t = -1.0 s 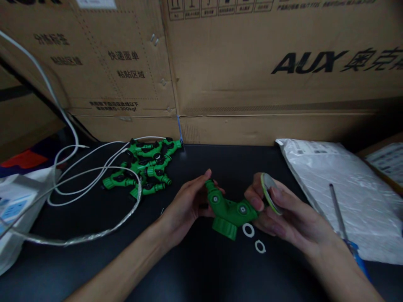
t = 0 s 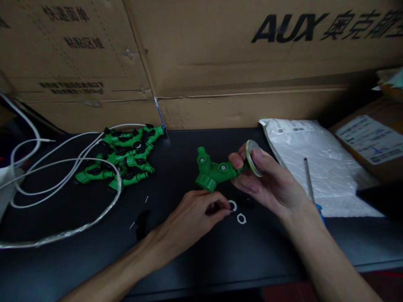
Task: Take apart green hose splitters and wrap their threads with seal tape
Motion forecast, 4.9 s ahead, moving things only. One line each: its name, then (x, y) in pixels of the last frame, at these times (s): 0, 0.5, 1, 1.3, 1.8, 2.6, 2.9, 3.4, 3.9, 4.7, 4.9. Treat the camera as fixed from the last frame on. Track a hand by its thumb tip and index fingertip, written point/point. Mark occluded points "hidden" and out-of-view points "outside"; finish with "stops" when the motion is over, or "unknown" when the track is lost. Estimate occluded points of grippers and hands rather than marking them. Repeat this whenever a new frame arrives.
green Y-shaped hose splitter: (213, 171) (214, 164) (205, 173) (202, 184) (202, 193) (203, 194) (202, 192) (203, 196) (203, 199) stops
round pin badge with green rim: (254, 158) (254, 153) (241, 159) (233, 166) (228, 171) (229, 172) (229, 172) (229, 171) (231, 171) (230, 174) (226, 173)
left hand: (232, 210)/(236, 210) (225, 188)/(194, 169) (215, 179)/(213, 160) (204, 164)/(205, 160) (204, 167)/(207, 166) (206, 168)/(210, 170) (207, 171)/(208, 173) (206, 170)/(210, 175) (206, 169)/(209, 177) (204, 168)/(211, 176) (203, 166)/(207, 171)
right hand: (248, 149)/(245, 161) (251, 145)/(249, 154) (229, 155)/(225, 161) (216, 170)/(222, 178) (209, 181)/(217, 184) (209, 183)/(218, 186) (206, 180)/(217, 185) (206, 177)/(215, 184) (211, 178)/(221, 189) (210, 177)/(216, 189) (210, 177)/(218, 191)

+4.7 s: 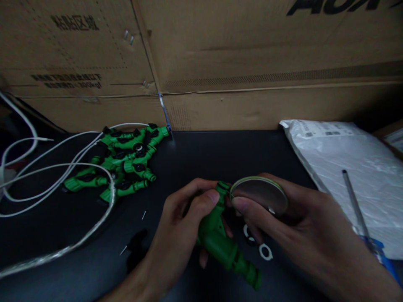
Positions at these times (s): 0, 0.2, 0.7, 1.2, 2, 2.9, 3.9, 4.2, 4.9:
green Y-shaped hose splitter: (219, 235) (215, 231) (214, 229) (215, 227) (215, 228) (216, 233) (220, 226) (222, 229) (221, 234)
round pin badge with green rim: (259, 197) (254, 197) (258, 198) (261, 199) (264, 200) (268, 203) (270, 206) (271, 207) (262, 209)
left hand: (219, 184)/(226, 194) (218, 182)/(221, 185) (214, 181)/(216, 187) (216, 183)/(218, 187) (220, 189)/(222, 192) (223, 190)/(224, 197) (222, 195)/(220, 203) (227, 201)/(224, 209) (218, 191)/(231, 190)
right hand: (229, 199)/(236, 216) (230, 201)/(242, 224) (229, 199)/(241, 221) (228, 204)/(239, 221) (228, 207)/(243, 222) (235, 203)/(251, 229) (235, 206)/(243, 226) (235, 205)/(240, 223) (228, 205)/(227, 221)

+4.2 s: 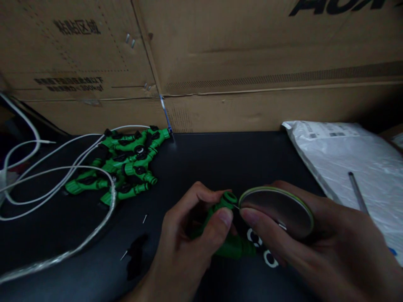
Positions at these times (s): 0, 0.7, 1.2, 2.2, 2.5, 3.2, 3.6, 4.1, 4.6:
green Y-shaped hose splitter: (225, 237) (225, 242) (220, 239) (208, 212) (218, 218) (267, 177) (257, 172) (233, 181) (232, 186)
round pin badge with green rim: (276, 212) (268, 215) (262, 214) (256, 213) (269, 211) (335, 187) (323, 183) (282, 191) (336, 177)
left hand: (230, 206)/(227, 214) (221, 196)/(234, 194) (222, 186)/(231, 197) (191, 160)/(196, 173) (195, 160)/(200, 173) (225, 186)/(219, 185) (255, 241)/(256, 232) (217, 172)/(234, 182) (222, 198)/(225, 172)
right hand: (239, 211)/(244, 229) (231, 211)/(230, 227) (227, 210)/(231, 229) (232, 227)/(224, 218) (248, 219)/(243, 215) (316, 187)/(306, 187) (311, 185)/(292, 178) (262, 192)/(257, 191) (319, 175)/(288, 178)

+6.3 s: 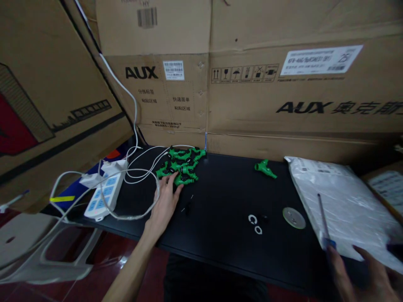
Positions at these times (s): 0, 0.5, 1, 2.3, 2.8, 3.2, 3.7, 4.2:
blue-handled screwdriver: (329, 242) (346, 248) (346, 221) (245, 184) (225, 181) (233, 186) (245, 200) (244, 180)
green Y-shaped hose splitter: (171, 175) (186, 177) (220, 220) (223, 222) (226, 225) (223, 222) (222, 220) (224, 217)
left hand: (180, 184)/(178, 172) (193, 185)/(191, 173) (218, 229)/(213, 208) (230, 225)/(230, 218) (234, 230)/(233, 220) (229, 228)/(229, 220) (229, 224)/(232, 220) (230, 223)/(234, 218)

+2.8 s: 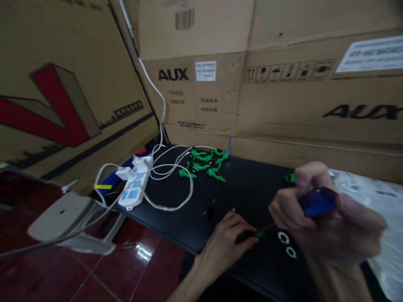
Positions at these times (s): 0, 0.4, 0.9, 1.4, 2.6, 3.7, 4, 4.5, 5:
blue-handled screwdriver: (305, 208) (314, 215) (313, 228) (286, 195) (275, 179) (270, 185) (273, 184) (270, 177) (271, 174)
left hand: (259, 243)/(258, 233) (253, 240)/(253, 231) (253, 236)/(258, 233) (255, 235)/(260, 230) (251, 226)/(255, 229) (252, 227)/(262, 228) (253, 227)/(256, 228) (251, 224)/(252, 226) (252, 226)/(252, 224)
right hand: (336, 193)/(308, 200) (338, 183)/(297, 198) (307, 201)/(292, 192) (318, 199)/(291, 209) (291, 210)/(286, 185) (288, 183)/(276, 190) (290, 210)/(286, 188) (286, 208)/(281, 184) (293, 219)/(272, 188)

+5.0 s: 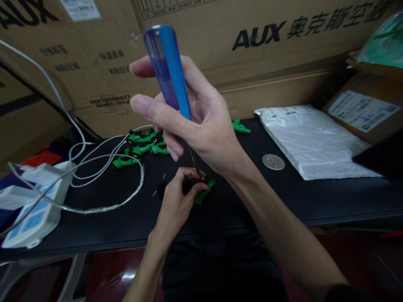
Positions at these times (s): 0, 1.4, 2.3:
blue-handled screwdriver: (178, 96) (218, 85) (236, 196)
left hand: (202, 180)/(201, 178) (203, 193)/(209, 182) (202, 188)/(206, 186)

